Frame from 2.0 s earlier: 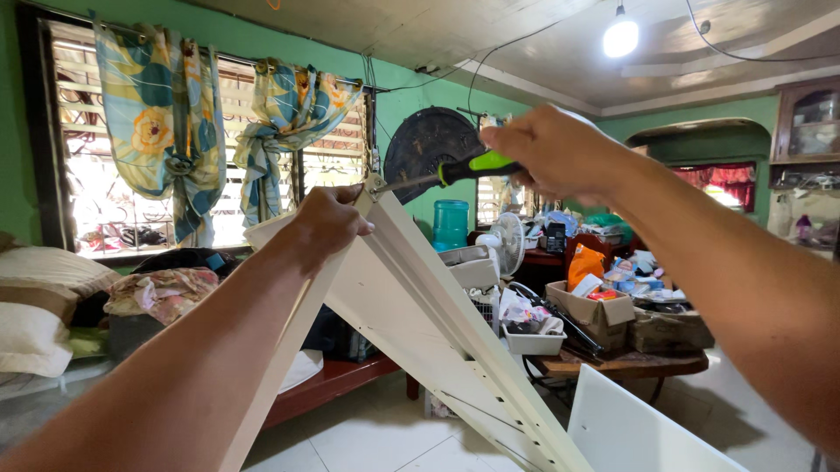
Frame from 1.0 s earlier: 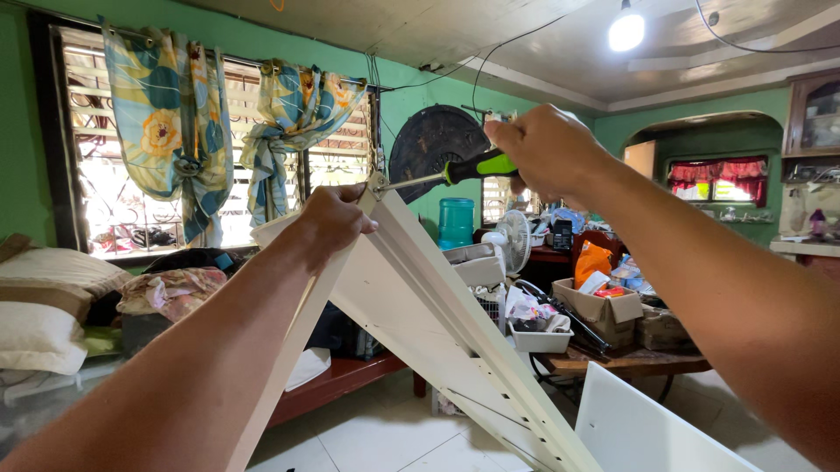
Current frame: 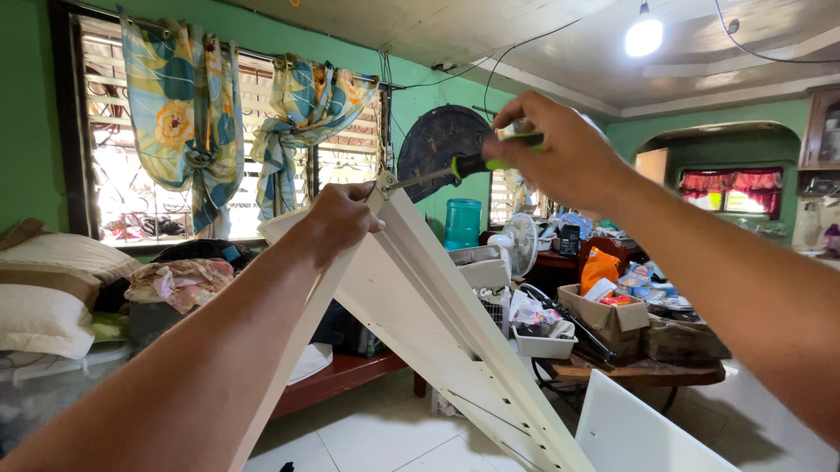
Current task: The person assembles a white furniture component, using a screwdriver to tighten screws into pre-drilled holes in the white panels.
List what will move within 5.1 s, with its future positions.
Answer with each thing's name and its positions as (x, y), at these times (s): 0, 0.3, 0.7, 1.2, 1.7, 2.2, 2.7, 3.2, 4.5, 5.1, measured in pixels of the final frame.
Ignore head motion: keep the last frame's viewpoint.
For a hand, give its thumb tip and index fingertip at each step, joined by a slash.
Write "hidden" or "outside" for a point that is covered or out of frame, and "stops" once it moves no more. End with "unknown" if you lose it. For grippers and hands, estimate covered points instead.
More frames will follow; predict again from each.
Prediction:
green and black screwdriver: (467, 165) (464, 171) (471, 175) (453, 168) (458, 169) (463, 165) (464, 169) (463, 167) (477, 180) (480, 177)
left hand: (380, 224)/(375, 188) (381, 225)/(376, 192) (396, 217)/(344, 169) (399, 223)/(376, 206) (400, 216)/(382, 205) (400, 211)/(385, 194) (399, 212)/(386, 193) (398, 211)/(385, 191) (395, 194)/(397, 188) (389, 192)/(393, 188)
right hand: (489, 155)/(497, 137) (493, 169)/(496, 157) (496, 133)/(512, 178) (475, 177)/(485, 153) (485, 134)/(491, 147) (497, 121)/(499, 126) (490, 132)/(498, 134) (502, 133)/(504, 127) (494, 162)/(505, 153) (511, 151)/(513, 159)

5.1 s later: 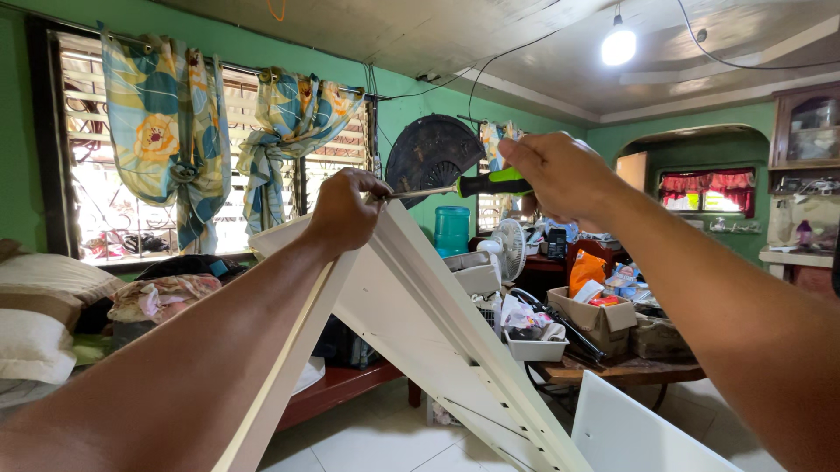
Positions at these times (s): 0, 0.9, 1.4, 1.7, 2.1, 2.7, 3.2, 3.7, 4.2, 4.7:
green and black screwdriver: (472, 185) (472, 187) (475, 188) (478, 182) (484, 178) (482, 175) (478, 174) (465, 162) (473, 172) (474, 170)
left hand: (382, 201)/(386, 197) (380, 203)/(387, 202) (389, 207)/(386, 201) (393, 209)/(386, 207) (391, 196)/(383, 197) (354, 162)/(363, 181) (378, 165)/(376, 192) (376, 167)/(377, 193) (377, 171)/(375, 198) (377, 172)/(368, 203)
right hand: (503, 159)/(505, 167) (501, 202)/(501, 161) (496, 180)/(502, 175) (505, 193)/(508, 167) (523, 184)/(532, 157) (508, 168)/(521, 155) (504, 167)/(517, 151) (482, 164)/(490, 136) (494, 164)/(503, 143) (502, 139)/(512, 172)

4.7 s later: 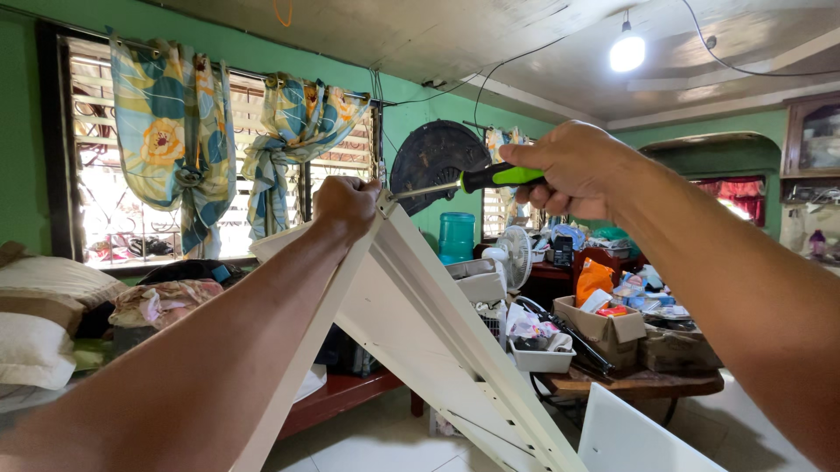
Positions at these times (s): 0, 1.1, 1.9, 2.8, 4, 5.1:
right hand: (505, 149)/(515, 182) (534, 107)/(542, 131) (493, 162)/(516, 189) (490, 162)/(487, 154) (491, 151)/(497, 180) (485, 182)/(499, 181)

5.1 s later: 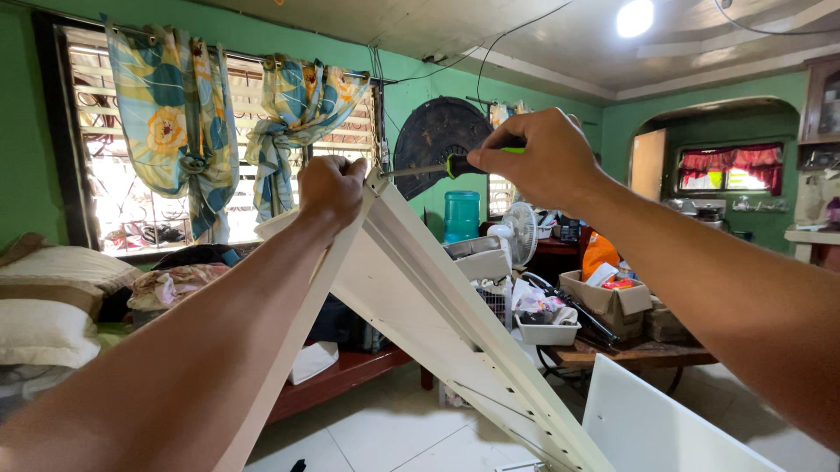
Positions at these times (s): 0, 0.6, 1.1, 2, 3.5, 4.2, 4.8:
green and black screwdriver: (461, 164) (486, 146) (414, 186) (420, 182) (427, 197) (404, 182) (390, 181)
white furniture panel with frame rail: (436, 317) (439, 322) (444, 320) (501, 332) (505, 340) (498, 343) (468, 315)
left hand: (364, 160)/(359, 193) (361, 180)/(354, 204) (381, 179)/(371, 201) outside outside (465, 453)/(455, 438) (360, 181)/(353, 186)
right hand: (473, 161)/(488, 160) (501, 132)/(519, 155) (420, 226)/(435, 214) (420, 216)/(446, 215) (411, 219)/(429, 203) (405, 215)/(429, 214) (391, 213)/(412, 207)

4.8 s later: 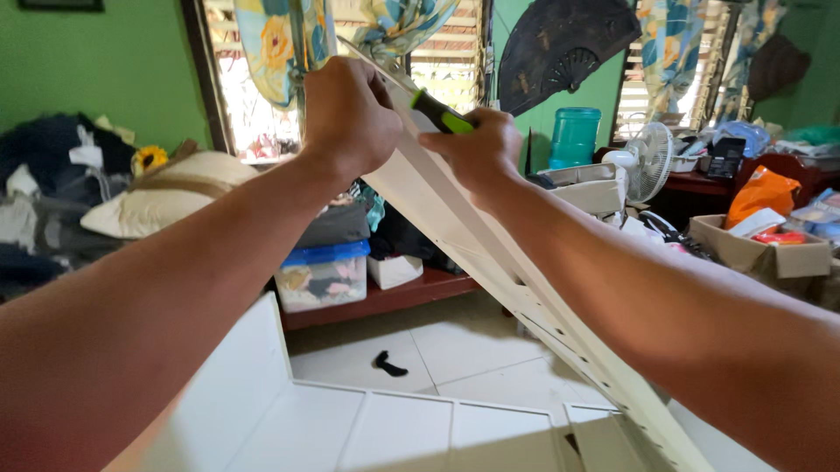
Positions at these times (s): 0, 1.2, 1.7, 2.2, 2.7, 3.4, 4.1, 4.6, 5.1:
green and black screwdriver: (427, 106) (488, 131) (485, 132) (493, 98) (501, 63) (498, 51) stops
white furniture panel with frame rail: (496, 260) (465, 238) (472, 237) (469, 242) (472, 243) (465, 237) (466, 231) stops
left hand: (388, 105)/(381, 111) (407, 87)/(413, 94) (404, 86)/(415, 95) (408, 84)/(406, 107) (416, 92)/(413, 109) (417, 92)/(415, 105) (423, 83)/(426, 97) (423, 85)/(421, 106) (424, 89)/(423, 107)
right hand: (426, 142)/(452, 137) (483, 149)/(501, 160) (481, 149)/(500, 165) (502, 101)/(529, 117) (530, 36)/(535, 51) (508, 13)/(527, 19) (518, 6)/(537, 23) outside/(524, 18) outside/(535, 2)

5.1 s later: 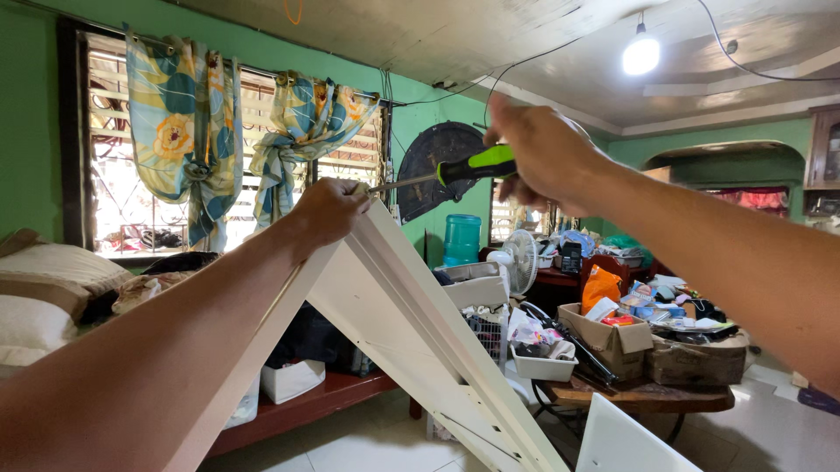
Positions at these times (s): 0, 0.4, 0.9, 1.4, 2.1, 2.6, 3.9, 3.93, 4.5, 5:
right hand: (490, 115)/(484, 139) (469, 161)/(465, 125) (480, 154)/(480, 148) (486, 147)/(488, 148) (489, 174)/(483, 156) (504, 118)/(497, 160) (481, 204)/(473, 184) (481, 204)/(470, 179) (478, 195)/(472, 175) (481, 169)/(489, 180)

